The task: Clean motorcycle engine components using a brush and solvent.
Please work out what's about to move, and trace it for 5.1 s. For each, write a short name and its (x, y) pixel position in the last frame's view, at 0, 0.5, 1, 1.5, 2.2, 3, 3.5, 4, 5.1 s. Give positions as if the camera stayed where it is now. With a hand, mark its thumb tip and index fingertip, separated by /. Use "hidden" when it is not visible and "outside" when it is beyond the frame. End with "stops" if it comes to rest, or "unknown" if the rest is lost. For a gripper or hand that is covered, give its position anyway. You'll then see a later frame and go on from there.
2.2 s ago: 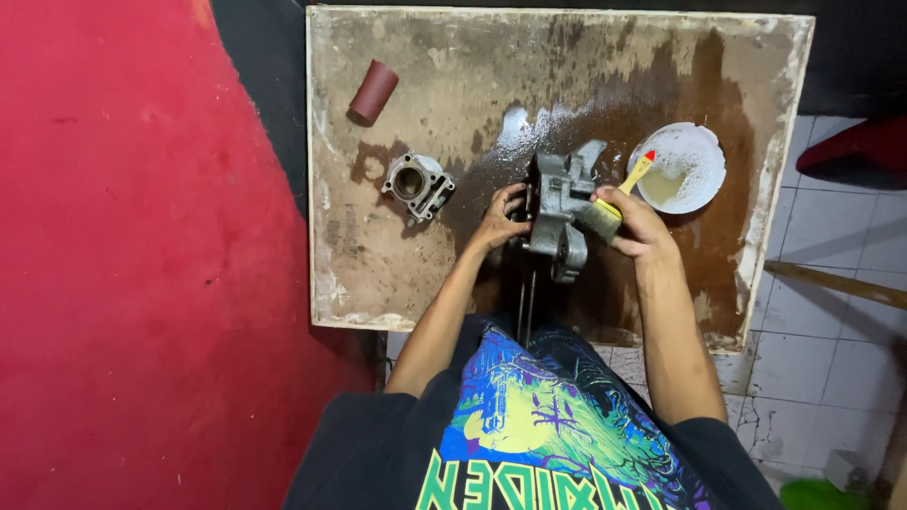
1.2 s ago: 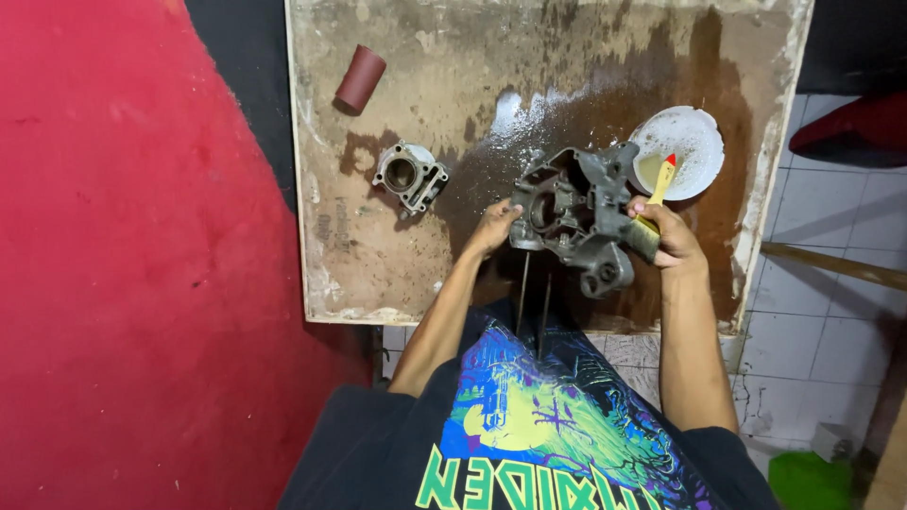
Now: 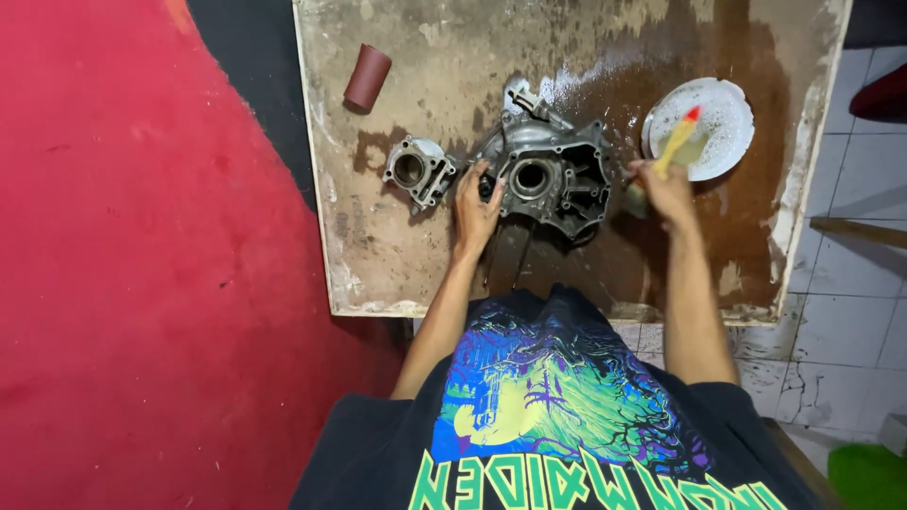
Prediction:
yellow paintbrush with red tip: (665, 157) (692, 142) (705, 130) (703, 122) (717, 140) (601, 187) (562, 187) (548, 191) (559, 182)
left hand: (500, 180)/(485, 161) (496, 205)/(496, 212) (508, 202)/(502, 225) (514, 203)/(501, 223) (516, 201)/(500, 202) (512, 193)/(504, 208) stops
right hand: (642, 164)/(634, 167) (689, 137)/(692, 139) (686, 131)/(694, 118) (695, 118)/(701, 103) (693, 141)/(697, 136) (576, 184)/(575, 172) (543, 199)/(540, 187) (533, 198)/(534, 185) (536, 179)/(539, 184)

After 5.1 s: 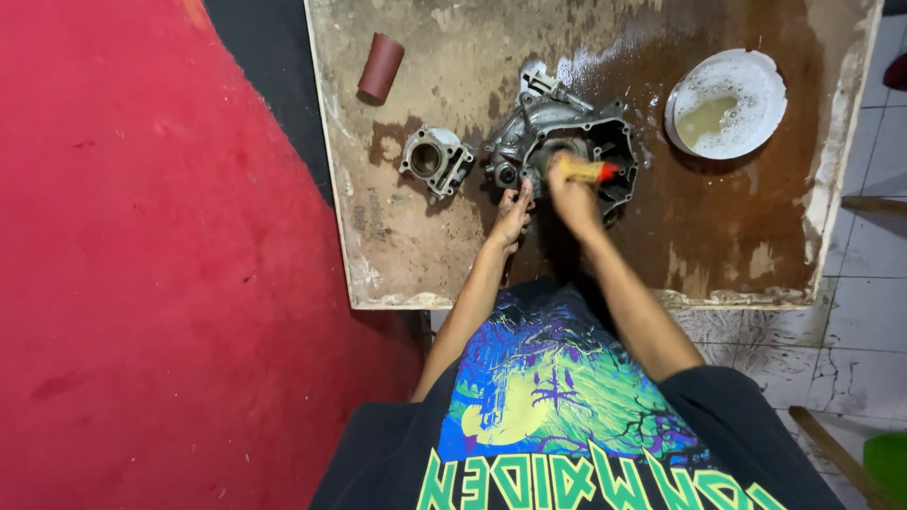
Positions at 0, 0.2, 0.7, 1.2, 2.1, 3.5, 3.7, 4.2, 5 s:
yellow paintbrush with red tip: (580, 170) (589, 169) (600, 163) (580, 171) (571, 159) (593, 155) (593, 152) (564, 160) (584, 152)
right hand: (556, 168)/(560, 173) (566, 168)/(571, 170) (579, 148)/(588, 147) (554, 158)/(564, 155) (561, 169)/(565, 166) (558, 156)/(559, 157) (564, 142)/(566, 141) (561, 165)/(561, 171) (556, 158)/(561, 148)

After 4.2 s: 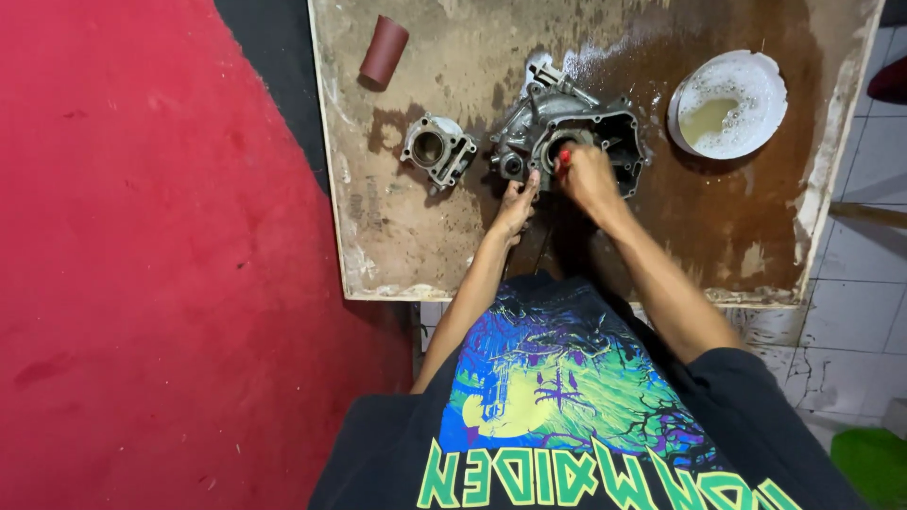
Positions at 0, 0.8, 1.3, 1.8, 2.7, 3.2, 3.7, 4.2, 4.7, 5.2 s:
yellow paintbrush with red tip: (565, 154) (587, 146) (601, 151) (596, 177) (579, 164) (608, 180) (631, 200) (615, 186) (589, 173) (602, 167)
right hand: (563, 159)/(562, 165) (558, 151)/(564, 142) (565, 156)/(563, 154) (582, 172)/(582, 188) (588, 166)/(571, 179) (588, 180)/(590, 179) (609, 202)/(611, 190) (600, 190)/(607, 185) (573, 170)/(568, 176) (591, 156)/(593, 170)

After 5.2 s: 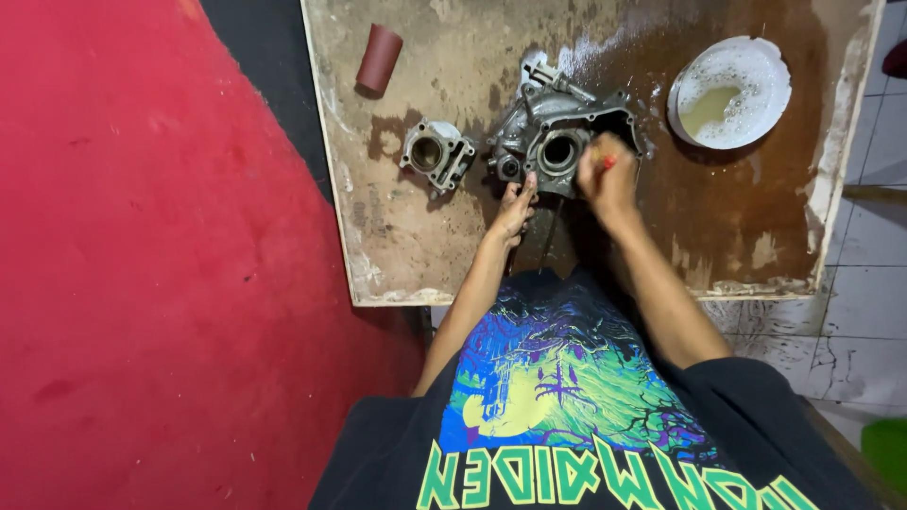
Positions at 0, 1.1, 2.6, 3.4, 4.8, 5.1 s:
yellow paintbrush with red tip: (601, 163) (559, 166) (590, 160) (567, 179) (553, 192) (560, 163)
left hand: (534, 176)/(531, 187) (530, 181)/(530, 192) (526, 193)/(529, 194) (538, 200)/(519, 141) stops
right hand: (590, 153)/(593, 167) (548, 180)/(561, 179) (570, 136)/(574, 134) (560, 168)/(557, 150) (544, 180)/(547, 164) (556, 145)/(566, 128)

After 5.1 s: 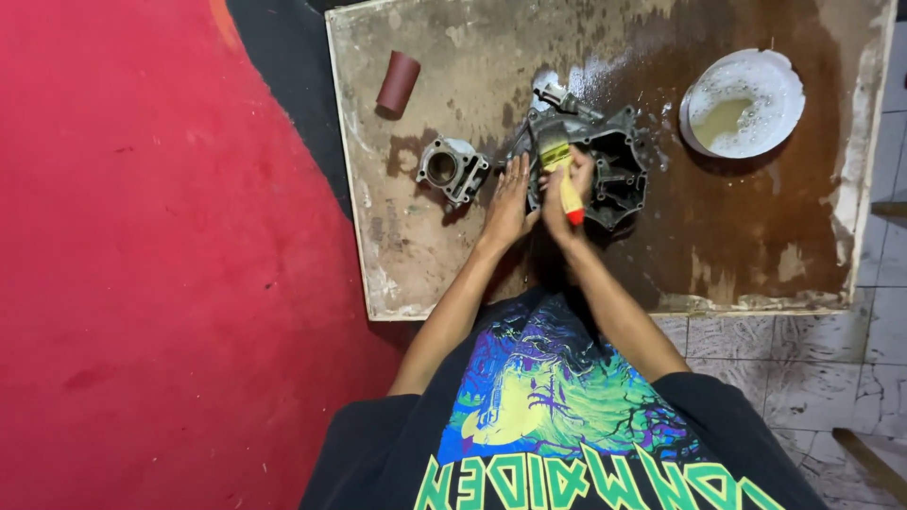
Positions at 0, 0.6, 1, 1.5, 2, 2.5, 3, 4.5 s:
yellow paintbrush with red tip: (564, 180) (560, 201) (554, 198) (573, 197) (574, 202) (582, 185) (568, 196) (619, 178)
left hand: (539, 212)/(522, 153) (533, 211)/(519, 154) (530, 214)/(520, 154) (537, 218)/(527, 156) (535, 215)/(523, 154) (531, 212)/(518, 156) (524, 208)/(518, 156) (571, 209)/(562, 168)
right hand: (559, 162)/(569, 147) (550, 187)/(556, 177) (544, 184)/(552, 174) (555, 189)/(553, 178) (556, 204)/(551, 185) (566, 184)/(567, 161) (549, 189)/(545, 182) (597, 176)/(601, 175)

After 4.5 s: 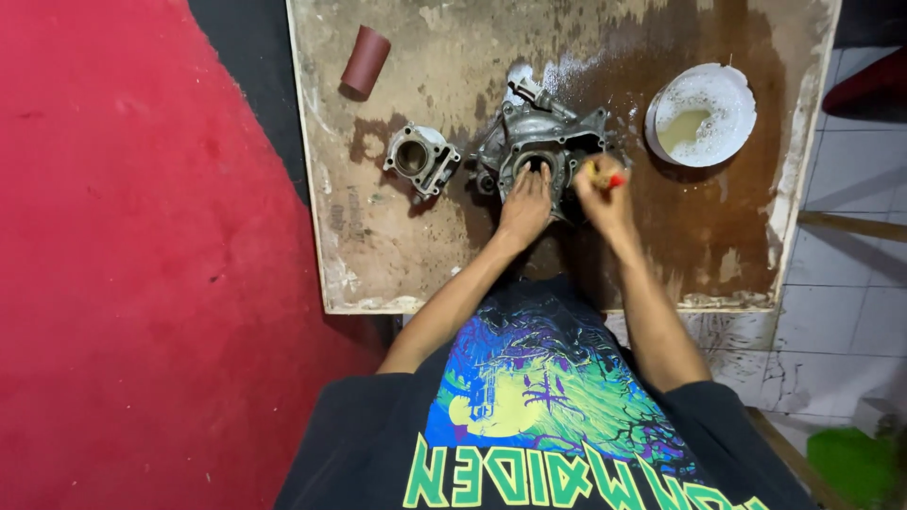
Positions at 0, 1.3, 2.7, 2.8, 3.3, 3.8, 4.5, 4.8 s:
yellow paintbrush with red tip: (601, 177) (601, 183) (593, 220) (607, 209) (594, 181) (600, 160) (725, 143) (714, 132)
left hand: (547, 203)/(542, 162) (551, 215)/(541, 165) (535, 199)/(534, 178) (538, 218)/(533, 175) (538, 227)/(537, 175) (546, 224)/(541, 173) (542, 206)/(538, 173) (540, 203)/(536, 172)
right hand: (580, 173)/(583, 173) (594, 166)/(601, 171) (575, 209)/(573, 202) (595, 199)/(597, 189) (577, 170)/(587, 161) (586, 157)/(597, 152) (721, 134)/(742, 138) (711, 122)/(726, 128)

